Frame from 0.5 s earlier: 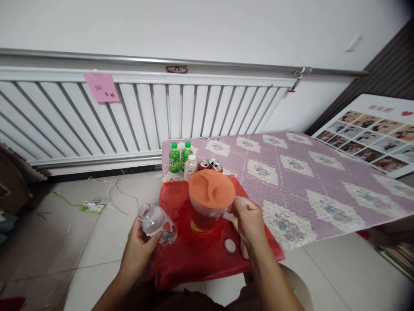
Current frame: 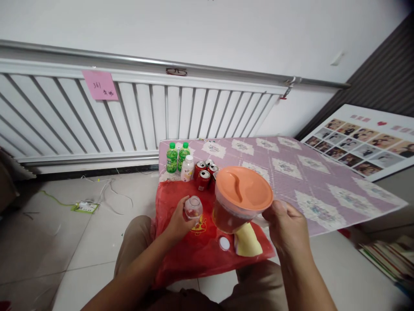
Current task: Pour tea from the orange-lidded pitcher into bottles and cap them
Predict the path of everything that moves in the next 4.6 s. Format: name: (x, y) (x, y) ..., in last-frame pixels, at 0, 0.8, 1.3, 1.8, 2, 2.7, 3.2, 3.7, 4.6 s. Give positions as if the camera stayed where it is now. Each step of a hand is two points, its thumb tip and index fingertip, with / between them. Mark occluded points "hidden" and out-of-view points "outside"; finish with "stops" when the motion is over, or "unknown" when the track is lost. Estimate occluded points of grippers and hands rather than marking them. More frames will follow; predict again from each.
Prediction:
orange-lidded pitcher: (239, 201) (239, 212) (234, 210) stops
right hand: (268, 199)/(271, 213) (261, 204)/(269, 216) (254, 200)/(264, 212) (250, 198)/(263, 209) (249, 198)/(262, 209) (247, 196)/(262, 208) (248, 196)/(260, 207) (248, 194)/(261, 207) (245, 194)/(263, 207)

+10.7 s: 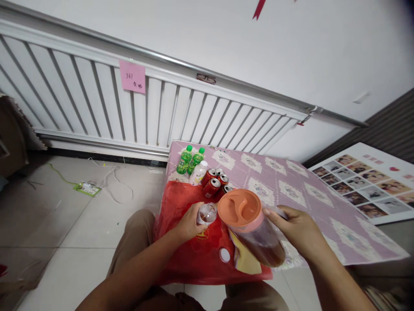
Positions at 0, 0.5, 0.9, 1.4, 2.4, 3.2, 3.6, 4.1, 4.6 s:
right hand: (261, 208)/(277, 224) (261, 207)/(277, 225) (262, 207)/(278, 225) (262, 208)/(278, 225) (262, 207)/(277, 223) (261, 206)/(275, 221) (262, 205)/(273, 220) (259, 205)/(271, 219) (257, 205)/(269, 219)

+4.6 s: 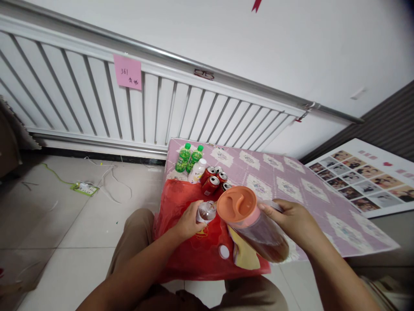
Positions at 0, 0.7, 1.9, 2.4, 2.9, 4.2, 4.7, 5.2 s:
orange-lidded pitcher: (250, 223) (248, 224) (246, 223) (243, 226) (245, 226) (271, 226) (261, 218) (255, 211)
clear plastic bottle: (206, 213) (205, 213) (205, 213) (206, 214) (209, 215) (214, 222) stops
left hand: (204, 225)/(204, 202) (204, 225)/(204, 202) (204, 225)/(204, 202) (204, 225)/(204, 202) (205, 225)/(204, 203) (192, 223)/(188, 201) (182, 222)/(183, 204) (176, 224)/(181, 206)
right hand: (257, 203)/(268, 216) (253, 204)/(269, 218) (251, 205)/(267, 219) (257, 208)/(276, 224) (263, 215)/(277, 232) (295, 241)/(292, 255) (283, 230)/(281, 243) (274, 224)/(273, 237)

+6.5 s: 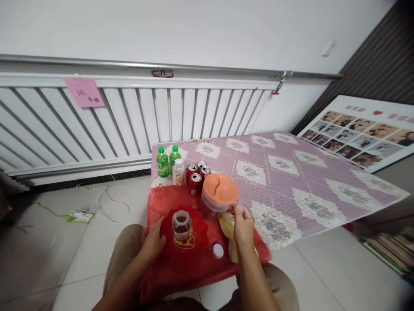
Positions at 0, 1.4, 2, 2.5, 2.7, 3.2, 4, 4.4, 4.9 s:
clear plastic bottle: (182, 226) (172, 226) (171, 228) (170, 233) (170, 235) (173, 237) (178, 232) (180, 231) (183, 234)
white bottle cap: (218, 251) (180, 214) stops
left hand: (163, 237)/(165, 216) (184, 233)/(181, 209) (185, 231)/(182, 208) (186, 231)/(183, 211) (185, 230)/(182, 209) stops
right hand: (235, 204)/(231, 207) (181, 219)/(173, 207) (181, 216)/(180, 207) (174, 212)/(182, 207) (174, 216)/(180, 199) (173, 217)/(184, 202) (178, 219)/(181, 208) (179, 220)/(180, 207) (206, 235)/(204, 243)

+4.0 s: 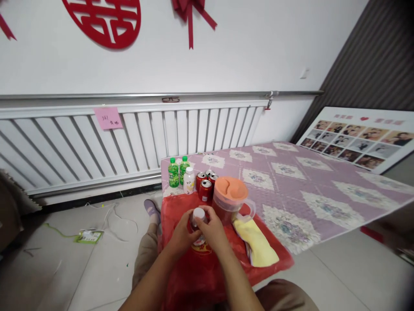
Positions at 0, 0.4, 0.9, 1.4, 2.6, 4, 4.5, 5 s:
yellow cloth: (256, 242) (256, 242) (256, 242) (249, 233) (189, 212) (210, 218) stops
right hand: (195, 217)/(197, 208) (197, 218)/(195, 207) (223, 233)/(222, 243) (250, 242)/(248, 229) (203, 222)/(189, 210) (208, 224)/(212, 210) (209, 226)/(212, 212) (211, 228)/(214, 213)

